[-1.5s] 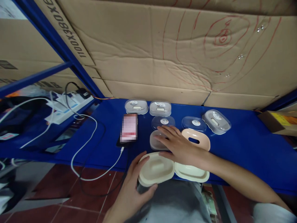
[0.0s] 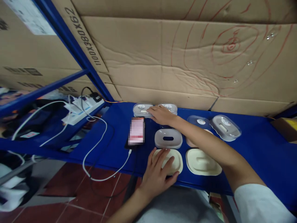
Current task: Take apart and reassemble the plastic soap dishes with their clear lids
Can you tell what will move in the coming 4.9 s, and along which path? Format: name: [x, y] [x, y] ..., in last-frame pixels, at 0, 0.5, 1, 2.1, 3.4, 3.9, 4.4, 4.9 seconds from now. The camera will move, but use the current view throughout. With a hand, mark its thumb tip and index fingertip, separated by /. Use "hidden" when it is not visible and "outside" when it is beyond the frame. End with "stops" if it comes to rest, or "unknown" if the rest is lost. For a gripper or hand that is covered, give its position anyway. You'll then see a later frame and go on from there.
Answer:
cream soap dish base: [170, 161] [170, 161] [170, 161] [170, 161] [170, 161] [170, 161] [172, 164] [162, 165]
cream soap dish base: hidden hidden hidden [167, 174] [200, 183] [251, 182] [252, 176] [252, 176]
grey slotted soap dish tray: [142, 111] [143, 111] [169, 134] [166, 159] [235, 147] stops
clear lid with sticker: [142, 108] [143, 108] [170, 129] [226, 132] [223, 128] stops
left hand: [174, 170]/[174, 160] [171, 166]/[174, 160] [169, 167]/[166, 154] [166, 174]/[150, 148] [184, 200]/[174, 164] [168, 177]/[174, 161] [164, 176]/[161, 154] [155, 173]/[143, 155]
right hand: [152, 116]/[147, 112] [146, 116]/[145, 103] [176, 146]/[175, 123] [229, 139]/[229, 128] [210, 191]/[210, 153] [248, 197]/[247, 173] [205, 183]/[197, 167] [173, 154]/[167, 143]

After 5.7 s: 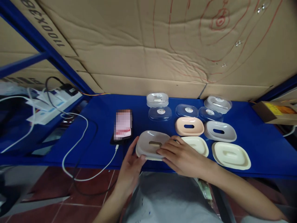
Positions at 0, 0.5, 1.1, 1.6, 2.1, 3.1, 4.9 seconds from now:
grey slotted soap dish tray: [153, 144] [150, 143] [151, 141] [152, 142] [152, 144] [148, 141] [155, 122]
clear lid with sticker: [160, 113] [160, 113] [160, 113] [155, 113] [152, 133] [148, 136] [155, 119]
cream soap dish base: [197, 146] [197, 146] [197, 146] [197, 146] [197, 146] [197, 146] [191, 151]
left hand: [145, 155]/[137, 138] [141, 145]/[136, 135] [138, 145]/[137, 134] [140, 144]/[137, 134] [139, 145]/[140, 136] [136, 144]/[139, 136] [170, 141]/[173, 142]
right hand: [163, 158]/[157, 154] [156, 160]/[149, 146] [155, 156]/[147, 148] [159, 119]/[155, 109] [152, 144]/[148, 123] [150, 155]/[145, 132] [189, 133]/[185, 129]

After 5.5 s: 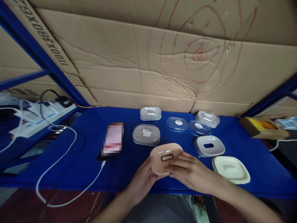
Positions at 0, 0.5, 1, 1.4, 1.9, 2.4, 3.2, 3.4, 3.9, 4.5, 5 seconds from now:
peach slotted soap dish tray: [166, 158] [167, 159] [169, 163] [166, 163] [162, 161] [163, 159] [164, 154] [175, 140] [174, 135] stops
clear lid with sticker: [177, 124] [174, 123] [176, 131] [167, 159] [163, 157] [164, 156] [165, 150] [175, 138] [175, 133] stops
cream soap dish base: [231, 170] [231, 170] [231, 170] [231, 170] [231, 170] [231, 170] [231, 170] [231, 170] [231, 170] [176, 164] [165, 166]
grey slotted soap dish tray: [209, 146] [209, 146] [209, 146] [209, 146] [209, 146] [209, 146] [209, 146] [209, 146] [209, 146] [209, 146] [201, 152]
left hand: [154, 155]/[163, 153] [155, 155]/[161, 152] [155, 154]/[162, 154] [151, 151]/[163, 152] [153, 157]/[159, 150] [149, 153]/[160, 149] [149, 151]/[157, 146] [151, 154]/[154, 145] [152, 156]/[158, 145] [161, 167]/[164, 157] [156, 159]/[162, 158]
right hand: [170, 176]/[164, 171] [177, 134]/[174, 123] [177, 145]/[175, 127] [174, 179]/[162, 151] [168, 174]/[157, 154] [167, 182]/[158, 148] [169, 167]/[163, 142] [175, 151]/[171, 134] [215, 140]/[214, 139] [177, 190]/[163, 187] [194, 163]/[195, 151]

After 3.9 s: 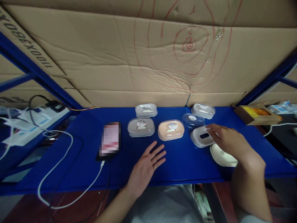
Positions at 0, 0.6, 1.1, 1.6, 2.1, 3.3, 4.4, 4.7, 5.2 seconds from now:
cream soap dish base: [223, 156] [173, 158] [153, 163] hidden hidden hidden hidden hidden hidden
grey slotted soap dish tray: [202, 136] [202, 136] [194, 144] [150, 160] [155, 162] [151, 165] [148, 152] [148, 154] [150, 155]
clear lid with sticker: [193, 120] [193, 120] [193, 120] [193, 120] [196, 136] [157, 160] [152, 156] [153, 162] [155, 162]
left hand: [149, 152]/[155, 141] [159, 161]/[162, 152] [153, 154]/[159, 153] [153, 157]/[157, 155] [154, 158]/[160, 152] [145, 151]/[159, 152] [139, 160]/[145, 147] [148, 171]/[142, 154] [153, 176]/[145, 154]
right hand: [210, 131]/[209, 130] [176, 181]/[162, 180] [191, 155]/[191, 143] [171, 165]/[162, 155] [193, 145]/[196, 130] [163, 188]/[151, 168] [166, 158]/[158, 138] [168, 166]/[158, 138] [170, 167]/[163, 144]

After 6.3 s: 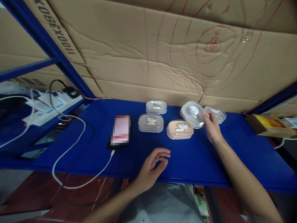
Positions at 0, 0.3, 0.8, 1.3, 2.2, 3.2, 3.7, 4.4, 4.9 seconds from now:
grey slotted soap dish tray: [194, 116] [195, 115] [182, 118] [190, 110] stops
clear lid with sticker: [194, 112] [195, 111] [183, 114] [190, 107] stops
grey slotted soap dish tray: [156, 108] [156, 108] [156, 108] [156, 107] [163, 157] [166, 151] [163, 153] [169, 143] [165, 149]
clear lid with sticker: [156, 105] [156, 105] [156, 105] [156, 104] [172, 136] [179, 133] stops
cream soap dish base: hidden hidden hidden hidden [147, 162] [157, 159] [159, 166] [152, 155] [147, 151]
left hand: [167, 160]/[169, 152] [168, 161]/[171, 160] [169, 161]/[172, 162] [168, 161]/[170, 160] [164, 174]/[155, 142] [162, 167]/[152, 140] [161, 168]/[153, 139] [158, 162]/[147, 137] [157, 165]/[148, 135]
right hand: [202, 112]/[202, 112] [206, 110]/[201, 112] [183, 107]/[183, 106] [158, 114]/[159, 99] [173, 149]/[172, 128] [171, 169]/[164, 141] [170, 164]/[162, 146] [170, 160]/[168, 138] [167, 169]/[163, 144]

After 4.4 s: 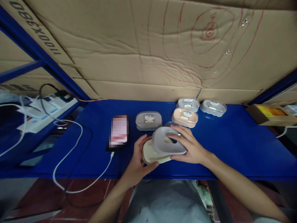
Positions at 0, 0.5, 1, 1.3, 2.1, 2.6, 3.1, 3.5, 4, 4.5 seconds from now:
grey slotted soap dish tray: [168, 141] [164, 148] [162, 150] [162, 151] [157, 143] [161, 145] [159, 145] [158, 145] [158, 144] [157, 143]
cream soap dish base: [152, 154] [146, 151] [148, 153] hidden hidden [157, 159] [158, 158] [158, 158] [156, 157] [156, 155]
left hand: [158, 161]/[145, 136] [157, 164]/[147, 134] [147, 146]/[153, 143] [152, 151]/[156, 144] [143, 144]/[150, 138] [147, 145]/[153, 137] [144, 142]/[151, 138] [142, 142]/[151, 137] [145, 142]/[154, 137] [142, 142]/[148, 135]
right hand: [171, 158]/[167, 136] [168, 167]/[162, 142] [167, 165]/[160, 145] [166, 167]/[160, 145] [169, 164]/[164, 133] [165, 162]/[163, 136] [171, 170]/[164, 135] [169, 156]/[163, 143] [167, 161]/[162, 148] [170, 158]/[164, 141]

